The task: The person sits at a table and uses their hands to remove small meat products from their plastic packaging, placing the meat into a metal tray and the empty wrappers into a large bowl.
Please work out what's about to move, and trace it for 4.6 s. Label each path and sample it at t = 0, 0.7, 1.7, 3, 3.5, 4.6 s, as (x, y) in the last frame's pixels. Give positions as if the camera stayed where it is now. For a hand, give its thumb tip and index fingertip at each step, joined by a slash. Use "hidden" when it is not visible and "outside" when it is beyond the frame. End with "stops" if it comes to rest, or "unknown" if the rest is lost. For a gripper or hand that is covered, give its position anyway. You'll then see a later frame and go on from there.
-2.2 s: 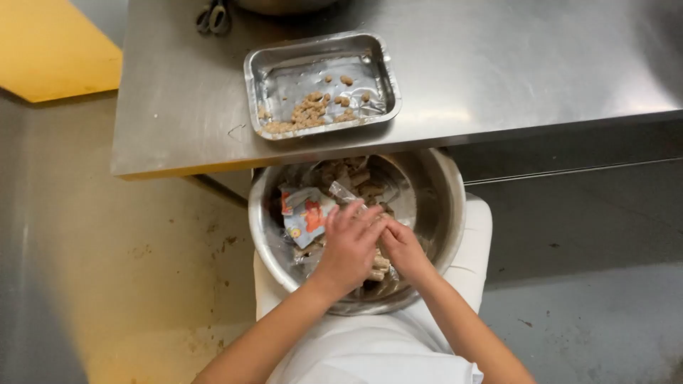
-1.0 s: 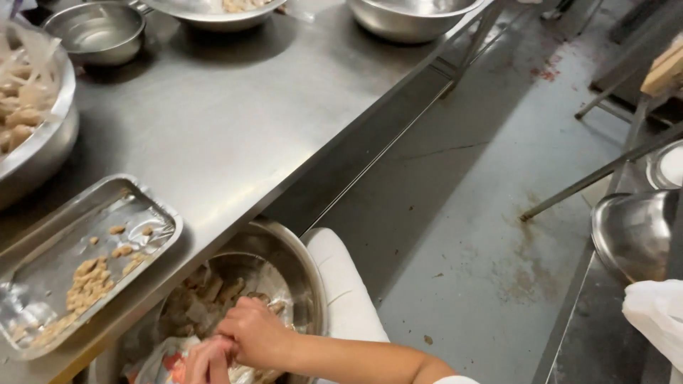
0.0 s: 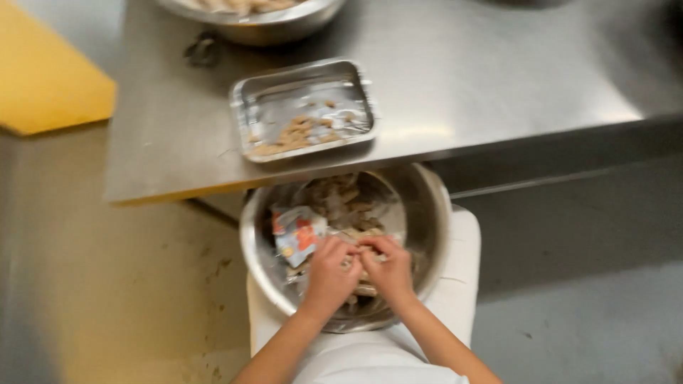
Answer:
patterned light-blue cloth: (298, 233) (298, 233) (345, 235) (319, 226) stops
small sausage in clear plastic sleeve: (356, 251) (376, 259) (371, 266) hidden hidden hidden
small sausage in clear plastic sleeve: hidden hidden hidden (380, 225) (373, 246) (383, 244)
left hand: (357, 256)/(356, 254) (369, 259)/(370, 257) (345, 233)/(348, 236) (358, 205)/(364, 198) (375, 221)/(380, 242) (382, 234)/(373, 236)
right hand: (364, 249)/(358, 239) (377, 261)/(371, 256) (355, 261)/(350, 261) (377, 246)/(382, 240) (372, 246)/(361, 249) (395, 218)/(389, 226)

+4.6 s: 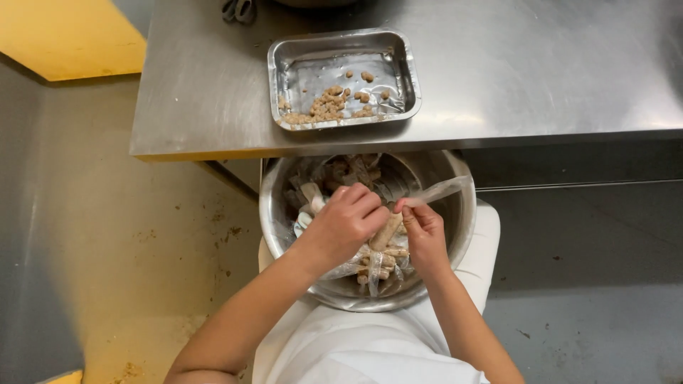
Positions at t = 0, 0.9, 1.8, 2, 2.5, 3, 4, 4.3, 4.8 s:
small sausage in clear plastic sleeve: (387, 229) (375, 236) (378, 245) (376, 251) (371, 266) (371, 256) (374, 258) hidden hidden
left hand: (386, 219)/(377, 220) (379, 224)/(370, 196) (378, 231)/(376, 224) (373, 235)/(375, 232) (367, 250)/(367, 243) (348, 210)/(350, 206) (360, 239)/(366, 227) (355, 140)/(351, 92) (379, 199)/(381, 218)
right hand: (402, 203)/(395, 210) (376, 220)/(380, 225) (386, 231)/(386, 222) (381, 234)/(378, 230) (368, 251)/(373, 242) (367, 234)/(360, 237) (380, 256)/(368, 249) (384, 248)/(384, 252) (378, 232)/(371, 239)

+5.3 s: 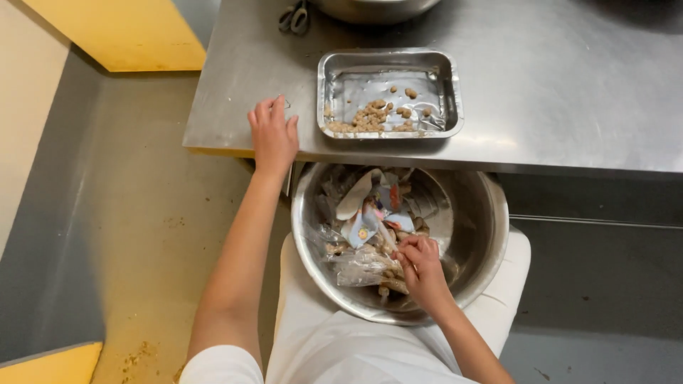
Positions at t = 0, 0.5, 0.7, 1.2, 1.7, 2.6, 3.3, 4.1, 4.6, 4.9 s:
patterned light-blue cloth: (369, 210) (369, 210) (369, 210) (369, 210) (369, 210) (369, 210) (369, 210) (386, 203) (395, 210) (369, 179)
small sausage in clear plastic sleeve: (391, 245) (404, 235) (409, 233) (418, 230) (414, 236) (407, 240) (399, 260) (407, 260) (398, 242) (417, 211)
thin metal pin: (286, 103) hidden hidden hidden (279, 125) stops
left hand: (295, 116)/(283, 100) (322, 158)/(326, 155) (405, 215)/(406, 212) (418, 232)/(423, 231) (342, 164)/(346, 153) (407, 239)/(408, 233) (396, 254)/(403, 250) (373, 222)/(372, 219) (387, 206)/(387, 202) (405, 209)/(379, 164)
right hand: (396, 254)/(394, 261) (419, 223)/(415, 221) (427, 211)/(421, 210) (421, 215)/(416, 217) (414, 228)/(410, 233) (408, 239)/(407, 233) (400, 257)/(400, 252) (407, 236)/(400, 239) (394, 233)/(390, 232) (421, 200)/(411, 193)

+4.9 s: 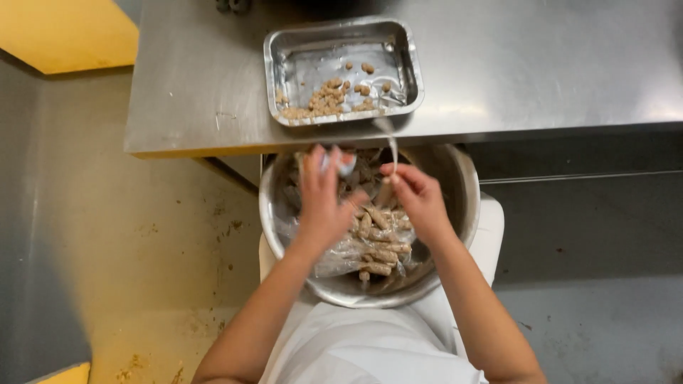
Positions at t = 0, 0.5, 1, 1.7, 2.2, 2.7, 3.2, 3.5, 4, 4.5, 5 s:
patterned light-blue cloth: (331, 164) (320, 175) stops
small sausage in clear plastic sleeve: hidden (384, 232) (398, 218) (368, 222) (369, 213) (387, 204) (380, 205) (374, 199) (379, 218) (368, 246) (374, 222)
thin metal pin: (225, 117) (225, 117) (225, 117) (226, 115) (222, 120) (217, 125) (213, 130) stops
left hand: (372, 192)/(339, 148) (350, 128)/(354, 84) (402, 206)/(407, 219) (222, 129)/(221, 111) (285, 158)/(302, 155) (379, 211)/(378, 213) (280, 129)/(277, 124) (394, 220)/(400, 226) (378, 228)/(378, 219) (369, 232)/(369, 225) (375, 217)/(376, 212)
right hand: (388, 180)/(377, 174) (381, 238)/(378, 237) (385, 220)/(367, 219) (376, 239)/(369, 245) (381, 197)/(376, 195) (384, 193)/(379, 192) (380, 209)/(378, 215) (391, 193)/(387, 191) (381, 221)/(381, 216) (375, 229)/(377, 220) (375, 221)/(368, 221)

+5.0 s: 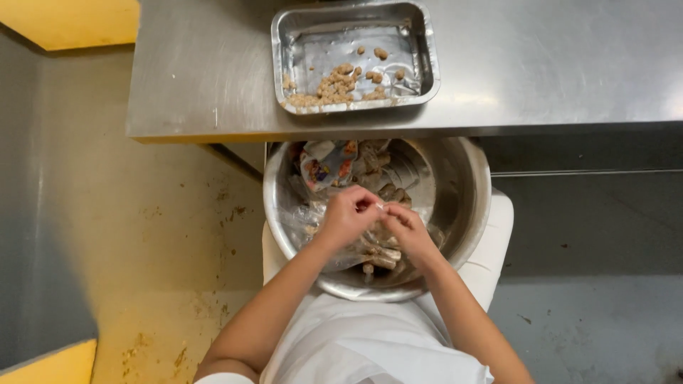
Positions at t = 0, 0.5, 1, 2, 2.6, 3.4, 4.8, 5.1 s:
small sausage in clear plastic sleeve: (380, 217) (367, 219) (362, 204) hidden hidden hidden hidden hidden
small sausage in clear plastic sleeve: hidden hidden hidden (373, 224) (360, 222) (377, 199) (391, 215) (431, 217)
thin metal pin: (216, 115) (216, 115) (216, 115) (216, 115) (213, 118) hidden (245, 96) (245, 96)
left hand: (381, 211)/(382, 207) (368, 207)/(375, 207) (373, 213)/(359, 182) (377, 173)/(382, 188) (222, 130)/(204, 121) (320, 166)/(332, 157) (373, 222)/(371, 214) (307, 114)/(294, 77)
right hand: (380, 216)/(374, 215) (369, 213)/(364, 217) (363, 195)/(353, 189) (375, 218)/(361, 218) (363, 227)/(361, 239) (394, 173)/(385, 173) (401, 223)/(398, 232) (436, 223)/(431, 229)

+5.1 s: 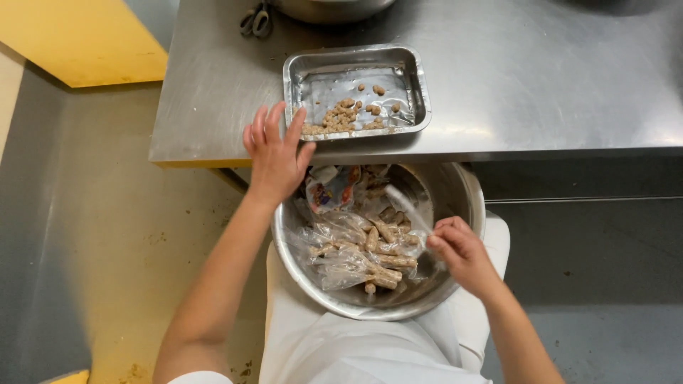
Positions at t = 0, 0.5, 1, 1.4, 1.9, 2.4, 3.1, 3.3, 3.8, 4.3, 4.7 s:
patterned light-blue cloth: (332, 188) (332, 188) (332, 188) (332, 188) (332, 188) (332, 188) (361, 206) (351, 201) (334, 206) stops
small sausage in clear plastic sleeve: (427, 235) (367, 215) (381, 236) (379, 241) (378, 255) (377, 259) (368, 244) (393, 217) hidden hidden hidden
left hand: (314, 140)/(303, 109) (374, 226)/(382, 239) (377, 219)/(382, 224) (372, 237)/(374, 235) (368, 250)/(369, 247) (374, 228)/(377, 225) (352, 210)/(345, 217) (346, 211)/(339, 189) (370, 87)/(365, 29) (397, 220)/(398, 223) (380, 212)/(380, 224)
right hand: (432, 239)/(427, 246) (390, 205)/(385, 207) (375, 236)/(374, 234) (380, 238)/(378, 231) (374, 249)/(373, 247) (382, 238)/(372, 240) (365, 237)/(360, 240) (400, 203)/(390, 202) (375, 228)/(378, 224) (385, 244)/(384, 229) (383, 228)/(367, 229)

